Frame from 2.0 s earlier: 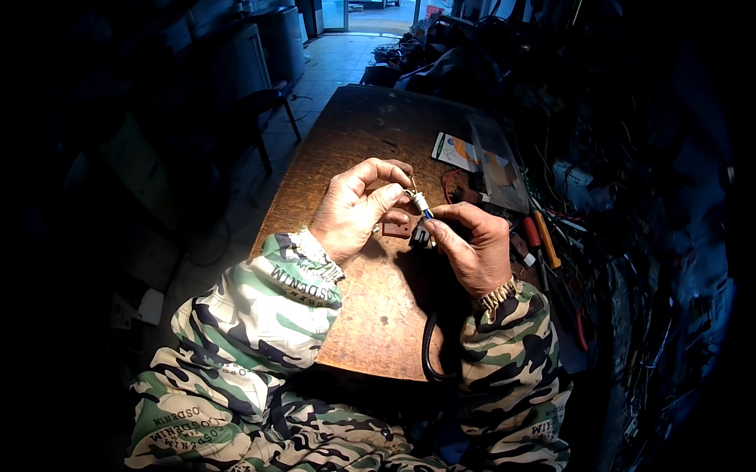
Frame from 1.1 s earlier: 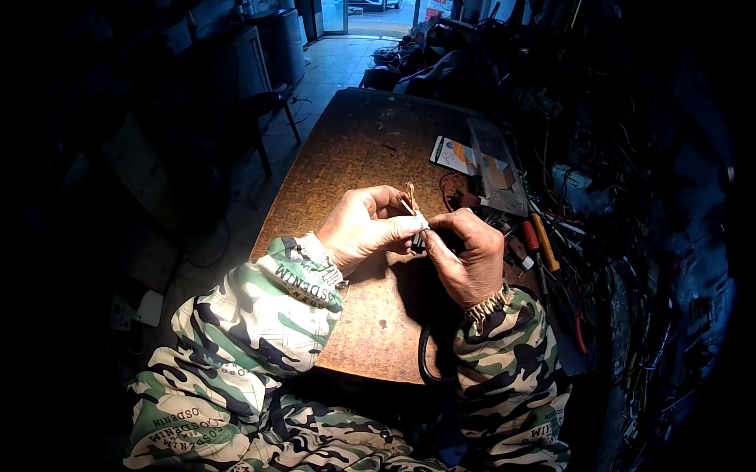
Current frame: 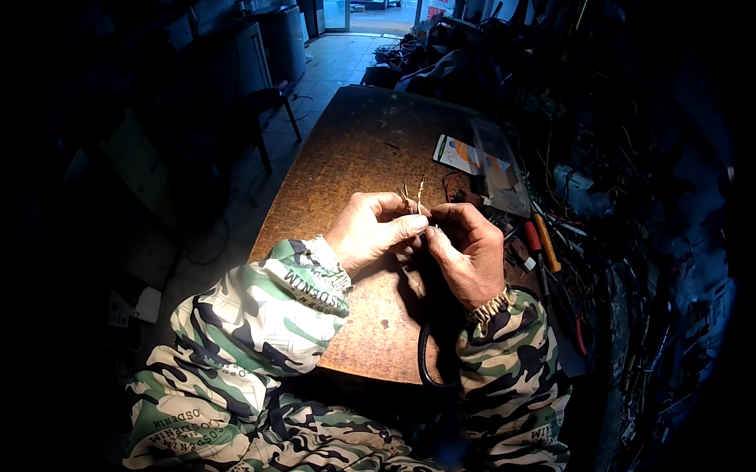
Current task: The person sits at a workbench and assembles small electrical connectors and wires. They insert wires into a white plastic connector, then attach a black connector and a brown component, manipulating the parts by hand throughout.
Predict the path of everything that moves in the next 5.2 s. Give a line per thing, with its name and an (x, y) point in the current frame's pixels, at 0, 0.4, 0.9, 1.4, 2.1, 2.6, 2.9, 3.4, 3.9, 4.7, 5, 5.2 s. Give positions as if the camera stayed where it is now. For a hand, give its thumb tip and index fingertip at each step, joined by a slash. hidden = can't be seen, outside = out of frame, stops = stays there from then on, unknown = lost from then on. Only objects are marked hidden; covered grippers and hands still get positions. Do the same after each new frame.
black cable with terminal-tipped wires: (422, 215) (424, 221) (504, 186) (532, 209) (531, 198) (521, 190) (505, 197) (495, 203) hidden hidden hidden hidden
white plastic connector: (368, 228) (368, 228) (368, 228) (380, 223) (373, 225) (373, 216) (405, 209) (361, 191) (372, 195) (417, 216) (417, 215) (411, 214)
brown plastic plug shell: (393, 229) (393, 229) (393, 229) (393, 229) (393, 229) (393, 229) (393, 229) (393, 229) (444, 207) (440, 209) (440, 208) (432, 213)
left hand: (420, 222)/(425, 215) (413, 213)/(420, 202) (374, 185)/(375, 173) (372, 230)/(376, 201) (356, 229)/(373, 203) (367, 223)/(367, 205) (393, 217)/(389, 198) (384, 181)/(386, 171) (389, 194)/(393, 175) (398, 222)/(408, 204) stops
right hand: (430, 230)/(433, 213) (430, 230)/(433, 224) (512, 194)/(510, 199) (532, 208)/(535, 212) (530, 197)/(532, 203) (519, 194)/(517, 185) (508, 210)/(511, 199) (425, 242)/(427, 218) (457, 213)/(440, 197) (460, 211)/(438, 200) (456, 214)/(440, 198) (446, 222)/(434, 204)

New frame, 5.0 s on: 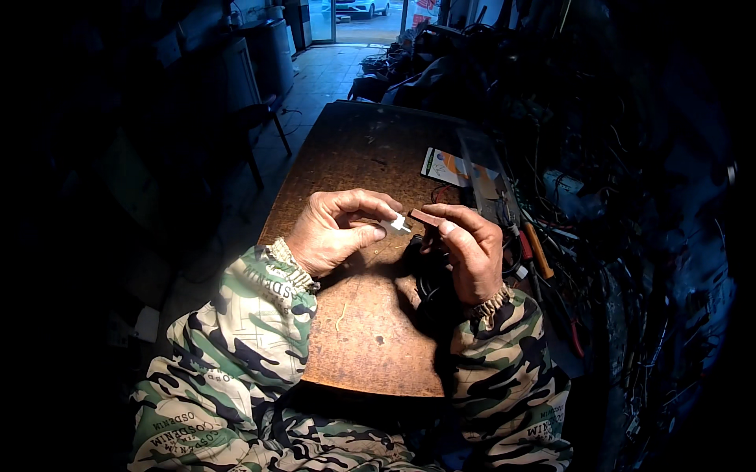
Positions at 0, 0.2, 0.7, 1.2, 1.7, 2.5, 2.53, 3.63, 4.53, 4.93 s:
black cable with terminal-tipped wires: hidden hidden hidden hidden hidden hidden hidden (492, 202) (446, 233) (446, 233)
white plastic connector: (397, 223) (393, 221) (392, 219) (391, 225) (389, 225) (386, 216) (385, 215) (378, 216) (385, 216) (385, 215)
brown plastic plug shell: (426, 219) (419, 224) (415, 226) (414, 235) (408, 235) (403, 233) (402, 233) stops
left hand: (383, 235)/(392, 217) (386, 232)/(394, 212) (389, 223)/(393, 206) (389, 218)/(388, 214) (387, 219)/(386, 215) (391, 215)/(394, 223) (389, 213)/(392, 222) (379, 209)/(384, 219) (384, 207)/(386, 220) (387, 208)/(389, 220)
right hand: (442, 225)/(426, 209) (432, 232)/(420, 215) (432, 228)/(413, 219) (430, 221)/(409, 222) (413, 239)/(406, 223) (431, 221)/(417, 223) (438, 217)/(422, 219) (490, 207)/(492, 206) (447, 241)/(452, 237) (447, 242)/(451, 238)

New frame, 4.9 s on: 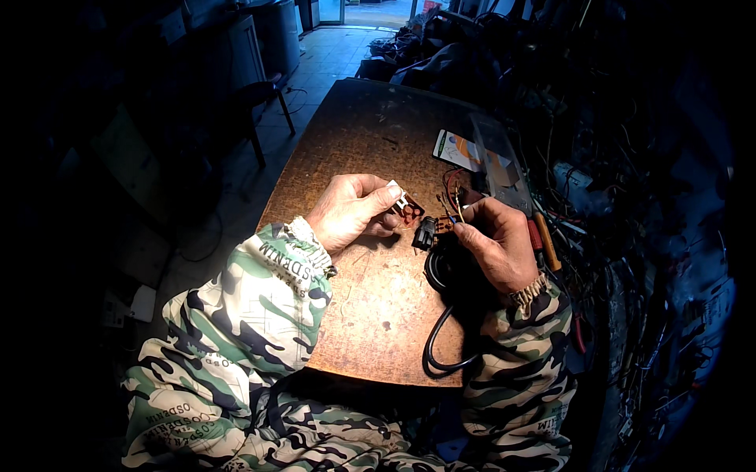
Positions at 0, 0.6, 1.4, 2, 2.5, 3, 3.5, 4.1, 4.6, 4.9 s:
black cable with terminal-tipped wires: (457, 217) (457, 218) (452, 219) (451, 218) (449, 219) (452, 226) (440, 234) (447, 222) (448, 224) (451, 217)
white plastic connector: (397, 195) (396, 195) (392, 192) (389, 193) (392, 195) (396, 200) (405, 205) (407, 212) stops
brown plastic plug shell: (409, 210) (409, 209) (407, 209) (405, 208) (407, 210) (410, 214) (417, 222) (419, 232) (421, 234) (424, 234)
left hand: (400, 188)/(401, 200) (398, 185)/(399, 198) (402, 195)/(395, 195) (396, 188)/(392, 195) (398, 187)/(397, 201) (398, 187)/(399, 203) (407, 193)/(409, 210) (409, 199)/(411, 214) stops
right hand: (458, 226)/(462, 223) (457, 227)/(461, 223) (454, 228)/(458, 222) (453, 226)/(461, 221) (450, 226)/(455, 225) (449, 233)/(456, 227) (439, 246)/(450, 240) (445, 229)/(451, 227) (447, 229)/(450, 222) (451, 223)/(452, 222)

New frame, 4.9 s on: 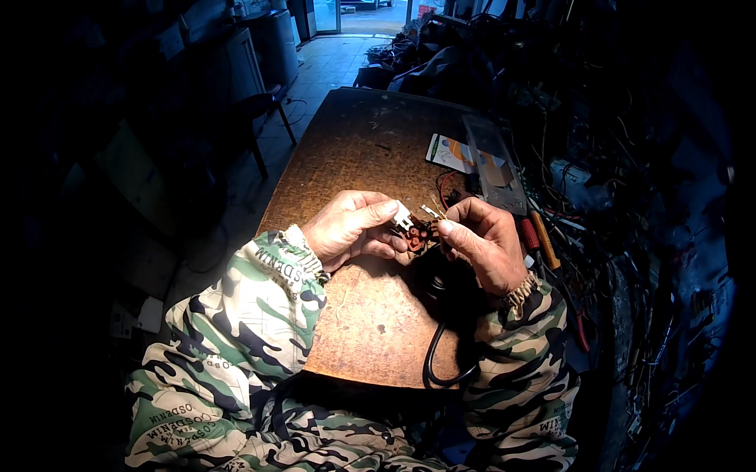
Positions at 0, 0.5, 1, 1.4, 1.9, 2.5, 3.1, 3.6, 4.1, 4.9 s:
left hand: (396, 198)/(408, 219) (394, 197)/(409, 218) (391, 197)/(407, 217) (398, 196)/(416, 216) (388, 193)/(405, 211) (387, 193)/(398, 210) (390, 192)/(404, 209) (391, 199)/(407, 203) (401, 211)/(410, 203) (408, 223)/(410, 212)
right hand: (441, 225)/(443, 225) (456, 208)/(445, 217) (431, 226)/(432, 221) (431, 229)/(435, 239) (430, 225)/(433, 230) (435, 223)/(435, 226) (433, 234)/(436, 227) (451, 211)/(445, 216) (449, 213)/(444, 218) (436, 223)/(441, 228)

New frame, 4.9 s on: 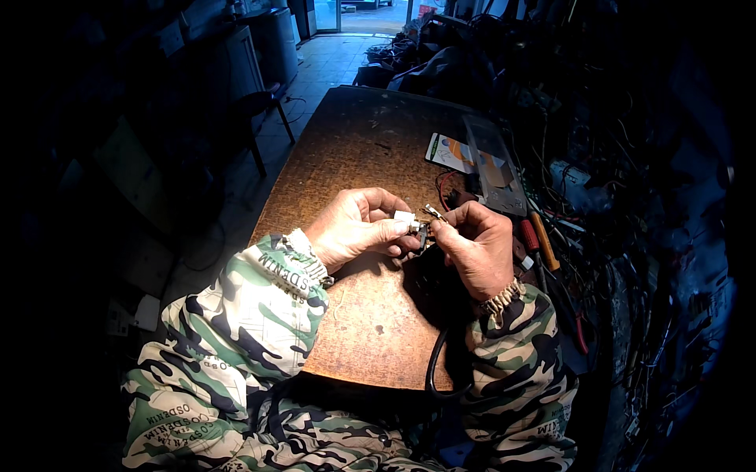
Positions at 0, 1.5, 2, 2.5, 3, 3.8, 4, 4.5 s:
black cable with terminal-tipped wires: (438, 218) (427, 230) (425, 225) (432, 219) (453, 211) stops
left hand: (406, 224)/(408, 212) (392, 202)/(407, 214) (392, 200)/(405, 212) (394, 202)/(403, 208) (389, 199)/(399, 200) (397, 202)/(405, 204) (395, 204)/(404, 205) (396, 208)/(405, 199)
right hand: (434, 224)/(439, 228) (422, 240)/(427, 214) (430, 234)/(429, 226) (438, 226)/(433, 226) (439, 220)/(441, 221) (436, 226)/(434, 223) (436, 231)/(435, 224) (441, 225)/(443, 230)

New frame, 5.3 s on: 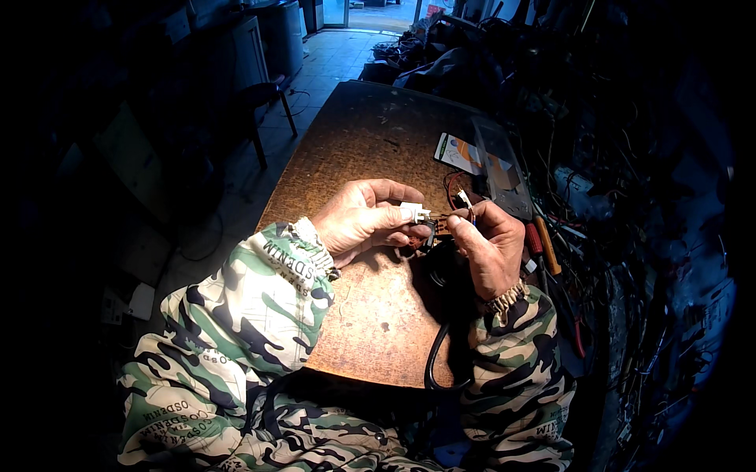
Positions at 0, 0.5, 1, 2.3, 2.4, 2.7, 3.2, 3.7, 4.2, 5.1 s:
black cable with terminal-tipped wires: (462, 212) (459, 211) (459, 216) (439, 220) stops
left hand: (411, 209)/(417, 200) (412, 211)/(417, 198) (414, 214)/(418, 200) (413, 209)/(422, 203) (413, 209)/(422, 203) (410, 208)/(418, 204) (416, 209)/(425, 207) (416, 218)/(428, 214) stops
right hand: (453, 220)/(458, 227) (448, 220)/(451, 225) (448, 225)/(451, 227) (442, 225)/(447, 203) (441, 227)/(447, 203) (443, 235)/(444, 215) (447, 236)/(447, 230) (440, 227)/(440, 223) (447, 240)/(452, 232) (445, 230)/(445, 219)

